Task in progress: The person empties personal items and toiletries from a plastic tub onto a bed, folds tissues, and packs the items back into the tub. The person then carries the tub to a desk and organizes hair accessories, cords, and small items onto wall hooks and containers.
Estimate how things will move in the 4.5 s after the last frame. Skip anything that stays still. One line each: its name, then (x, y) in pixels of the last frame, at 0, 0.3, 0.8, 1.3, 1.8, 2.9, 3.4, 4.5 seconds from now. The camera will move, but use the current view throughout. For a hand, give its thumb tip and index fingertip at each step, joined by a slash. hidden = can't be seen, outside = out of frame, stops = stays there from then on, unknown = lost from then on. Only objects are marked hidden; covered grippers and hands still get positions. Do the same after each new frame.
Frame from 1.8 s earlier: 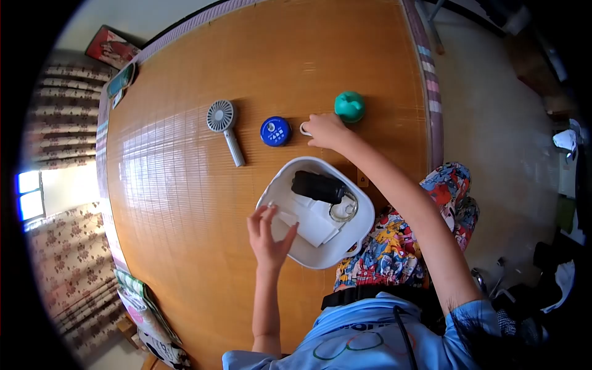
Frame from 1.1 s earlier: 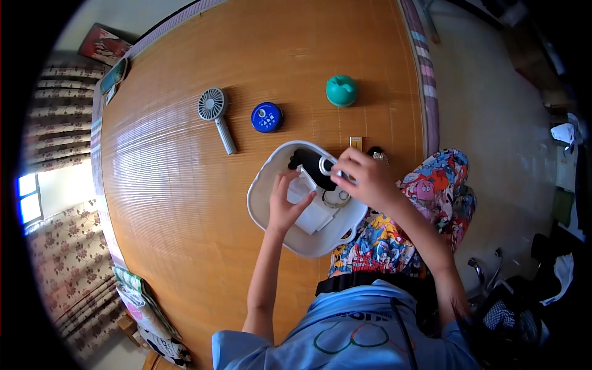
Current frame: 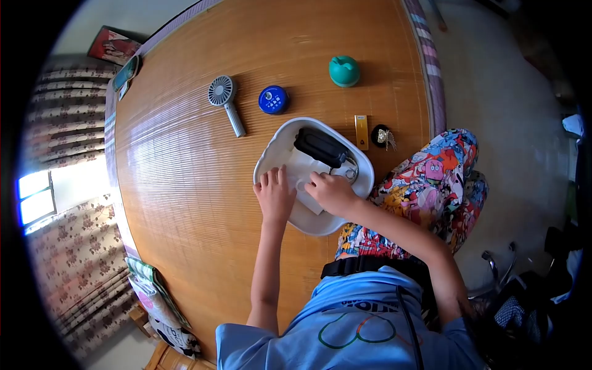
white plastic hook: (302, 185) (300, 185) (291, 173) (288, 174) (288, 178) (289, 179) hidden hidden
round blue tin: (273, 100) (273, 100) (273, 100) (273, 100) (273, 100) (316, 200) stops
green apple-shaped container: (344, 71) (344, 71) (344, 71) (344, 71) (344, 71) (344, 71) (344, 71) (294, 167)
left hand: (294, 188)/(284, 166) (272, 192)/(261, 176) (277, 192)/(259, 175) (273, 191)/(250, 179) (261, 129)/(251, 118) (324, 210)/(319, 186) (319, 203)/(314, 180) (291, 191)/(289, 178)
right hand: (314, 190)/(314, 187) (311, 189)/(311, 187) (299, 184)/(295, 177) (296, 188)/(297, 185) (298, 189)/(298, 187) (346, 205)/(344, 197) (347, 137)/(349, 131) (306, 160)/(299, 152)

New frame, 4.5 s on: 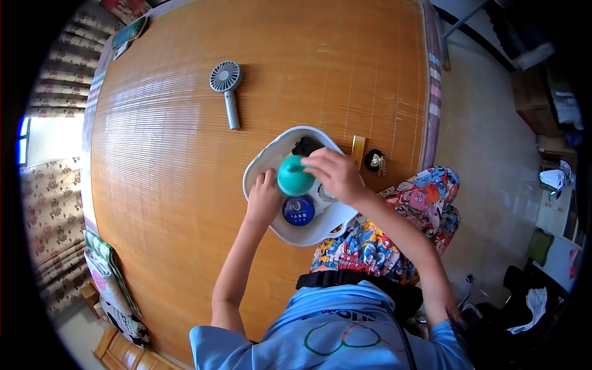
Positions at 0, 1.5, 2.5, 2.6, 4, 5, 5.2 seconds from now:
round blue tin: (299, 210) (299, 210) (306, 210) (306, 212) (315, 212) stops
slim gold box: (357, 151) (357, 151) (367, 177) (341, 208) (313, 197) (322, 201) (311, 185)
left hand: (277, 196)/(279, 183) (285, 188)/(276, 187) (313, 219)/(314, 198) (313, 222)/(315, 199) (305, 190)/(309, 179) (297, 187)/(284, 163) (294, 182)/(281, 158)
right hand: (309, 171)/(305, 161) (300, 177)/(295, 173) (367, 187)/(354, 142) (343, 205)/(316, 184) (326, 218)/(312, 175) (330, 201)/(313, 181) (328, 197)/(304, 178)

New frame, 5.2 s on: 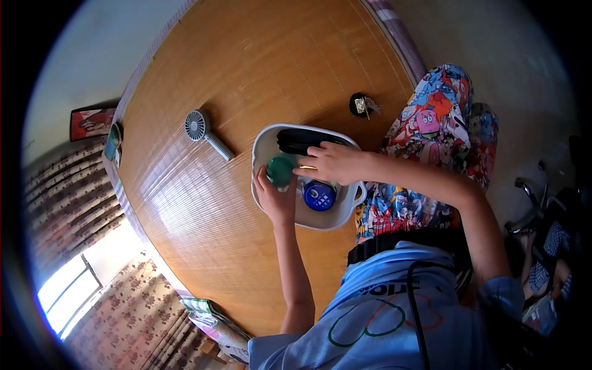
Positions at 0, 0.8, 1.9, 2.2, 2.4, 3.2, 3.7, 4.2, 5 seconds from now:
white plastic tub: (308, 177) (308, 177) (308, 177) (308, 177) (308, 177) (308, 177) (308, 177) (306, 174) (319, 159)
slim gold box: (310, 169) hidden hidden (325, 173) stops
gold hair claw clip: (365, 105) (365, 105) (365, 105) (365, 105) (365, 105) (365, 105) (366, 105) (362, 115) (330, 79)
left hand: (294, 176)/(267, 165) (336, 195)/(323, 178) (329, 182)/(309, 172) (300, 153)/(296, 142) (309, 153)/(311, 151) (322, 174)/(324, 173) (331, 180)/(334, 174) (306, 225)/(305, 217) (320, 223)/(314, 201)
right hand: (332, 171)/(296, 169) (329, 173)/(305, 173) (323, 174)/(305, 171) (342, 173)/(330, 164) (378, 168)/(369, 155) (396, 178)/(389, 164) (378, 128)/(379, 109) (368, 109)/(373, 107) (371, 123)/(372, 120)

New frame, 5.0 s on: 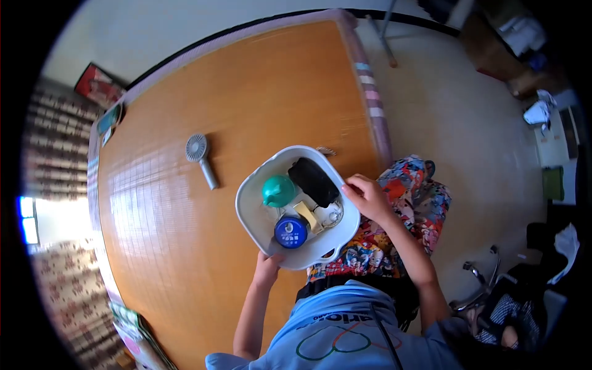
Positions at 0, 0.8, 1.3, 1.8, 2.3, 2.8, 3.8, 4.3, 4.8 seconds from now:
white plastic tub: (297, 207) (477, 210) (520, 318) outside hidden hidden outside outside outside
left hand: (284, 258)/(283, 240) (452, 227)/(456, 208) (528, 292)/(522, 293) (515, 354)/(510, 354) outside outside outside outside outside
right hand: (344, 187)/(345, 186) (508, 242)/(506, 244) (510, 358)/(504, 360) unknown

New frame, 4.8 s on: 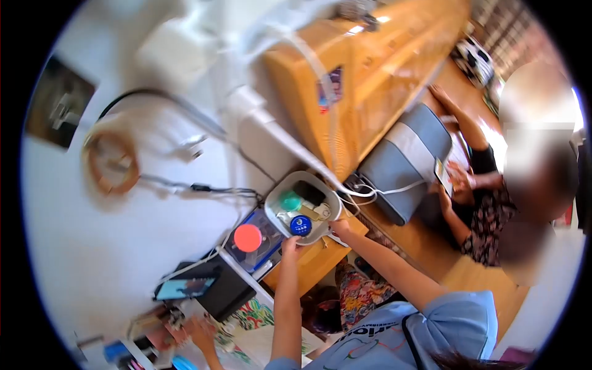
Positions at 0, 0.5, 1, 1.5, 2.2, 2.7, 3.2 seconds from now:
white charging cable: (354, 192) (354, 192) (339, 206) (355, 220) (357, 234) (346, 239) (357, 232)
left hand: (299, 236)/(296, 230) (296, 239)/(294, 233) (301, 245)/(302, 243) (325, 239)/(322, 235) (318, 235)/(321, 230) (319, 240)/(316, 241) (333, 241)/(332, 237)
right hand: (327, 220)/(328, 224) (323, 219)/(326, 225) (345, 213)/(348, 217) (357, 234)/(354, 233) (369, 258)/(365, 253) (371, 269)/(360, 266) (374, 259)/(377, 247)

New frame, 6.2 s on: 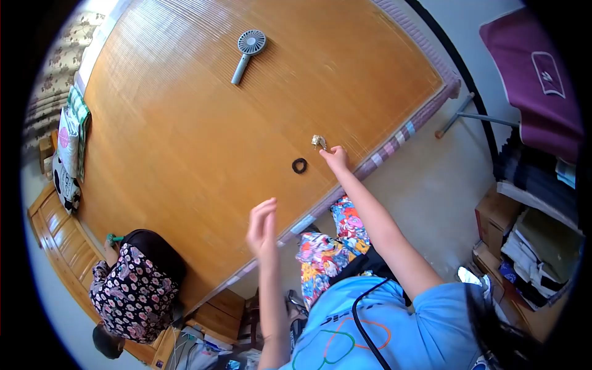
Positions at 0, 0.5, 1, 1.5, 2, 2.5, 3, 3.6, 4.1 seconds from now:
gold hair claw clip: (319, 142) (307, 135) (306, 162) (270, 332) outside outside outside outside outside
black hair tie: (300, 166) (301, 161) (284, 240) (275, 340) outside outside outside outside outside
left hand: (272, 218)/(274, 215) (308, 170)/(298, 165) (289, 235)/(286, 238) (280, 345)/(279, 341) outside outside outside outside outside
right hand: (320, 152)/(330, 153) (305, 134)/(324, 139) (303, 162)/(312, 152) (273, 331)/(267, 322) outside outside outside outside outside

